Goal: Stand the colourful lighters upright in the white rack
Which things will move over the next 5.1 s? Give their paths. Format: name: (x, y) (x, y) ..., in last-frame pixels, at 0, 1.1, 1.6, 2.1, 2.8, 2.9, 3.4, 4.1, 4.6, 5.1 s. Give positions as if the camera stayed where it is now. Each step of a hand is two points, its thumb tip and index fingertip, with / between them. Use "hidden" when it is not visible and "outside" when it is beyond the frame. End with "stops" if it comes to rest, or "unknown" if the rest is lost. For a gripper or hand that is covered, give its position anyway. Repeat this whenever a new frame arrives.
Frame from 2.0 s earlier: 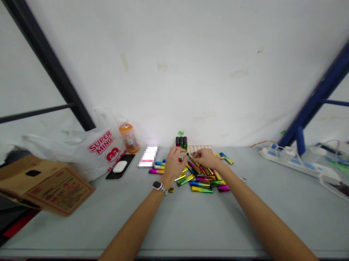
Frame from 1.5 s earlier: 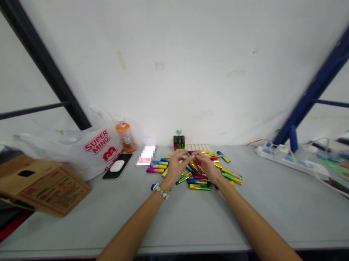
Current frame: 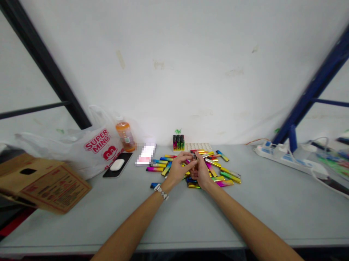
gold and red lighter: (194, 158) (190, 157) (191, 147) (187, 140) stops
red and gold lighter: hidden hidden hidden (195, 151) (195, 151) (195, 151) (194, 151) (193, 147) (197, 155) (186, 152)
left hand: (196, 162)/(195, 162) (192, 157)/(190, 152) (191, 143)/(192, 141) (187, 137)/(190, 136) (187, 136)/(189, 136) (186, 135)/(188, 136) (187, 136)/(188, 137) (184, 153)/(187, 152) (191, 160)/(194, 162) (189, 152)/(188, 151)
right hand: (195, 151)/(196, 167) (191, 154)/(189, 160) (197, 152)/(198, 150) (198, 153)/(197, 153) (201, 151)/(200, 153) (201, 151)/(200, 153) (197, 153)/(195, 149) (190, 148)/(191, 149) (199, 147)/(197, 161) (194, 150)/(186, 156)

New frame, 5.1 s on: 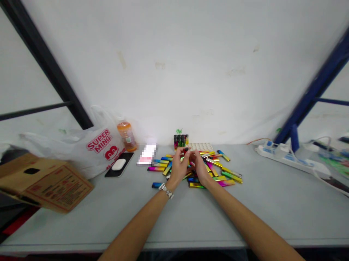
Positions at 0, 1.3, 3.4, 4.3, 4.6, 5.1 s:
red and gold lighter: (188, 152) (185, 159) (186, 153) (187, 142) stops
left hand: (190, 152)/(189, 150) (192, 155)/(188, 165) (176, 146)/(180, 151) (181, 155)/(177, 162) (181, 156)/(179, 163) (193, 159)/(190, 164)
right hand: (195, 150)/(187, 156) (197, 150)/(192, 163) (191, 147)/(191, 147) (187, 139)/(186, 139) (188, 138)/(188, 138) (202, 151)/(199, 147)

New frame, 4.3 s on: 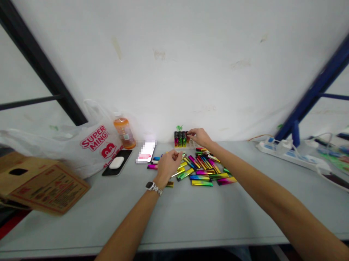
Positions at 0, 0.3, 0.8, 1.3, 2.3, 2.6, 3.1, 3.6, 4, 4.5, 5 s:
yellow-gold lighter: hidden hidden (201, 150) (202, 151) (190, 157) stops
left hand: (182, 153)/(179, 160) (183, 153)/(180, 160) (196, 156)/(192, 161) (197, 154)/(194, 159) (189, 148)/(195, 161) (196, 154)/(192, 164) (193, 157)/(189, 162) (196, 156)/(188, 163) (194, 154)/(188, 163) (192, 155)/(188, 162) (185, 150)/(190, 162)
right hand: (188, 136)/(187, 136) (189, 134)/(189, 135) (204, 148)/(200, 144) (203, 153)/(202, 151) (191, 158)/(187, 152) (198, 155)/(197, 152) (196, 157)/(194, 157) (194, 158)/(193, 160) (194, 158)/(193, 160) (194, 159)/(192, 160) (193, 160)/(190, 151)

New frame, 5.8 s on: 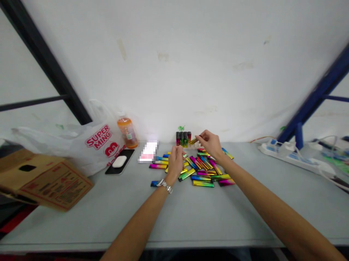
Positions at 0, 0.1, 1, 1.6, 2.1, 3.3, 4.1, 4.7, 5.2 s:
green and gold lighter: hidden hidden hidden hidden hidden (200, 151) (188, 154) (190, 158) (189, 157)
left hand: (181, 146)/(184, 151) (181, 147)/(184, 152) (180, 147)/(185, 153) (180, 147)/(186, 154) (181, 148)/(187, 155) (187, 149)/(187, 154) (195, 152)/(192, 160) (196, 156)/(190, 165) (194, 156)/(191, 164)
right hand: (197, 137)/(200, 140) (193, 135)/(196, 137) (192, 138)/(191, 134) (190, 137)/(189, 137) (190, 136)/(189, 137) (201, 154)/(200, 151) (199, 157)/(196, 151) (197, 161)/(195, 162) (196, 162)/(195, 163)

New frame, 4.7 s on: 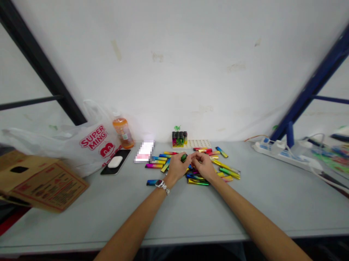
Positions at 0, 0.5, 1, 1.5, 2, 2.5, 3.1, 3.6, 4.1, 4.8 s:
green and gold lighter: (184, 157) (183, 157) (184, 158) (183, 157) (187, 155) (185, 155) (185, 140) stops
left hand: (190, 155)/(185, 163) (188, 155)/(185, 163) (191, 155)/(185, 163) (187, 156)/(185, 163) (184, 152)/(189, 158) (183, 151)/(188, 153) (172, 146)/(178, 150) (172, 146)/(179, 150) (173, 145)/(179, 151) (182, 148)/(186, 156)
right hand: (191, 160)/(190, 161) (191, 161)/(189, 162) (190, 160)/(190, 163) (191, 161)/(189, 162) (188, 162)/(186, 155) (187, 159)/(185, 158) (187, 137)/(185, 134) (186, 139)/(186, 137) (188, 140)/(185, 135) (199, 162)/(202, 161)

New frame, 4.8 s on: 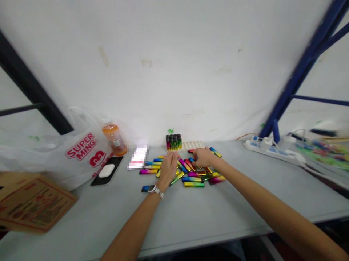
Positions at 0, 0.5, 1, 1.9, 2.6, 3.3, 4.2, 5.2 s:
blue and gold lighter: (193, 159) (185, 151) (180, 158) (180, 160) (181, 162) (186, 157) (180, 143) (180, 143)
left hand: (176, 152)/(180, 160) (176, 151)/(178, 154) (180, 159)/(184, 159) (180, 160)/(184, 158) (182, 160)/(186, 160) (186, 157)/(186, 153) (184, 143)/(185, 141) (177, 148)/(184, 140)
right hand: (193, 164)/(197, 163) (182, 150)/(183, 150) (182, 154)/(188, 164) (182, 156)/(184, 165) (183, 158)/(183, 165) unknown

